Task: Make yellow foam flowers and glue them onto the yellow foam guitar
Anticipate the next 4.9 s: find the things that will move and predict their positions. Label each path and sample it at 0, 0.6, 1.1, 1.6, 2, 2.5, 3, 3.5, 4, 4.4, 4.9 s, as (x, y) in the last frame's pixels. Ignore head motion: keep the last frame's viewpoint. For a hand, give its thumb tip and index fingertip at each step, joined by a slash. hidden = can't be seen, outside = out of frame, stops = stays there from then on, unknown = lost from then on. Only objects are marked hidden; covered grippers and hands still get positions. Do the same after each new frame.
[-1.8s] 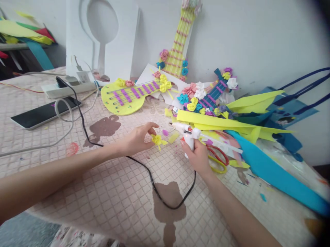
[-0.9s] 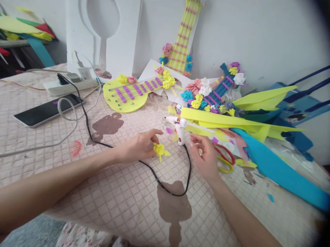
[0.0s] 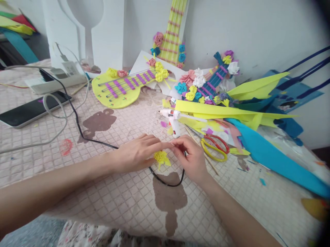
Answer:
yellow foam flower with leaves: (161, 158) (162, 154) (160, 148) (161, 149) (161, 150) (161, 150) (161, 153) (162, 151) (159, 148) (159, 153) (159, 153)
thin wooden skewer: (205, 157) (205, 157) (205, 157) (205, 157) (205, 157) (205, 157) (205, 157) (205, 157) (205, 157) (201, 148) (186, 153)
left hand: (155, 156)/(172, 148) (153, 149)/(174, 149) (154, 147)/(176, 154) (155, 149)/(177, 156) (155, 149)/(177, 158) (155, 149)/(176, 157) (155, 152)/(175, 169) (153, 149)/(176, 161) (152, 148)/(163, 122) (154, 153)/(167, 128) (154, 155)/(167, 136)
right hand: (174, 146)/(171, 147) (181, 149)/(180, 152) (180, 148)/(178, 157) (189, 141)/(190, 158) (179, 151)/(179, 160) (182, 152)/(179, 161) (175, 160)/(181, 171) (185, 144)/(190, 158) (203, 138)/(205, 144) (203, 146)/(204, 148) (188, 155)/(186, 156)

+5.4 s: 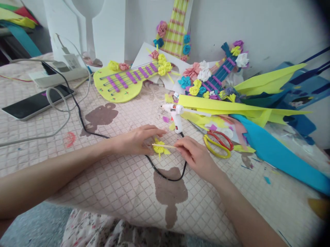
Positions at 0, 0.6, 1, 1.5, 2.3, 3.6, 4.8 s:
thin wooden skewer: (178, 148) (169, 154) (170, 155) (168, 154) (168, 155) (170, 154) (176, 150)
left hand: (155, 152)/(167, 134) (158, 149)/(166, 140) (158, 151)/(167, 140) (156, 150)/(166, 136) (158, 152)/(166, 135) (158, 150)/(166, 132) (166, 149)/(161, 147)
right hand: (180, 149)/(175, 150) (173, 157)/(166, 155) (172, 156)/(167, 156) (172, 156)/(167, 154) (166, 155)/(163, 154) (169, 154)/(166, 154) (172, 150)/(171, 154)

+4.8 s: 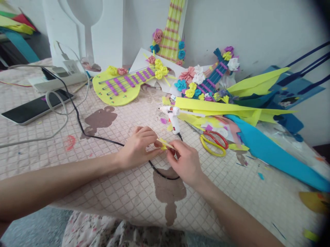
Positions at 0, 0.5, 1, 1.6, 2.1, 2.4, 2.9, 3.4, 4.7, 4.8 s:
thin wooden skewer: (173, 148) (172, 149) (172, 149) (170, 151) (169, 153) (171, 152) (174, 156) (182, 159) (185, 161) (185, 161)
left hand: (164, 149)/(159, 148) (161, 147)/(159, 149) (159, 147)/(158, 150) (162, 150)/(160, 145) (160, 150)/(161, 151) (157, 149)/(164, 143) (159, 151)/(161, 151) (160, 153)/(160, 155) stops
right hand: (170, 150)/(169, 153) (170, 150)/(169, 154) (168, 151)/(168, 152) (169, 152)/(167, 153) (166, 156)/(168, 155) (173, 153)/(173, 156) (169, 155)/(168, 155) (164, 155)/(166, 158) (166, 157)/(165, 157) (166, 157)/(164, 158)

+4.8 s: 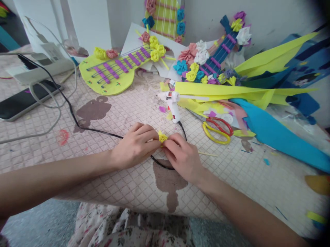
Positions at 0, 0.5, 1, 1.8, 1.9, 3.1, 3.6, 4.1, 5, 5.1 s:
white hot glue gun: (172, 103) (172, 103) (172, 103) (172, 103) (172, 103) (196, 111) (188, 148) (184, 148) stops
yellow foam flower with leaves: (162, 138) (161, 139) (161, 140) (161, 141) (161, 141) (153, 137) stops
thin wooden skewer: (186, 150) (186, 150) (186, 150) (177, 149) (181, 149) hidden (199, 133) stops
left hand: (159, 146)/(158, 146) (160, 145)/(158, 146) (159, 146)/(159, 146) (159, 145)/(157, 147) (159, 145)/(157, 146) (144, 138)/(147, 144) (145, 138)/(147, 142) (145, 138)/(149, 142) (150, 142)/(152, 137) (150, 143)/(154, 137)
right hand: (165, 147)/(163, 148) (165, 147)/(164, 149) (164, 147)/(164, 150) (178, 149)/(179, 153) (183, 148)/(184, 152) (190, 127)/(194, 135) (185, 162)/(189, 167) (181, 160)/(185, 165) stops

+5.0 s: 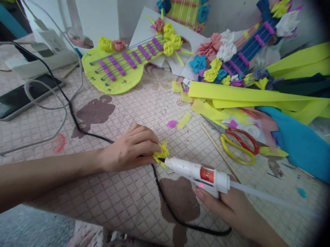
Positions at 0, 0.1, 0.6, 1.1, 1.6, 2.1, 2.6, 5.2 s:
white hot glue gun: (202, 176) (202, 176) (204, 178) (215, 177) (223, 160) (227, 152) (221, 142) (188, 109)
yellow foam flower with leaves: (162, 152) (162, 152) (162, 153) (162, 152) (163, 151) (163, 152) (163, 152) (167, 143)
left hand: (157, 159)/(161, 152) (158, 160)/(163, 153) (158, 157)/(164, 153) (159, 157)/(168, 145) (157, 155)/(166, 143) (158, 156)/(168, 146) (159, 156)/(168, 146) (165, 148)/(169, 136)
right hand: (196, 188)/(199, 192) (195, 188)/(199, 192) (196, 190)/(200, 194) (204, 189)/(203, 191) (213, 171)/(207, 174) (216, 162)/(213, 170) (210, 152)/(211, 163) unknown

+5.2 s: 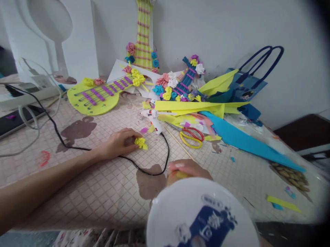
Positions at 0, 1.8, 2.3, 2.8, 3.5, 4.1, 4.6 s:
thin wooden skewer: (180, 145) (180, 145) (180, 145) (180, 145) (179, 137) (155, 145) (156, 146)
plastic drink cup with white and blue lid: hidden (201, 197) (230, 174) (245, 163) stops

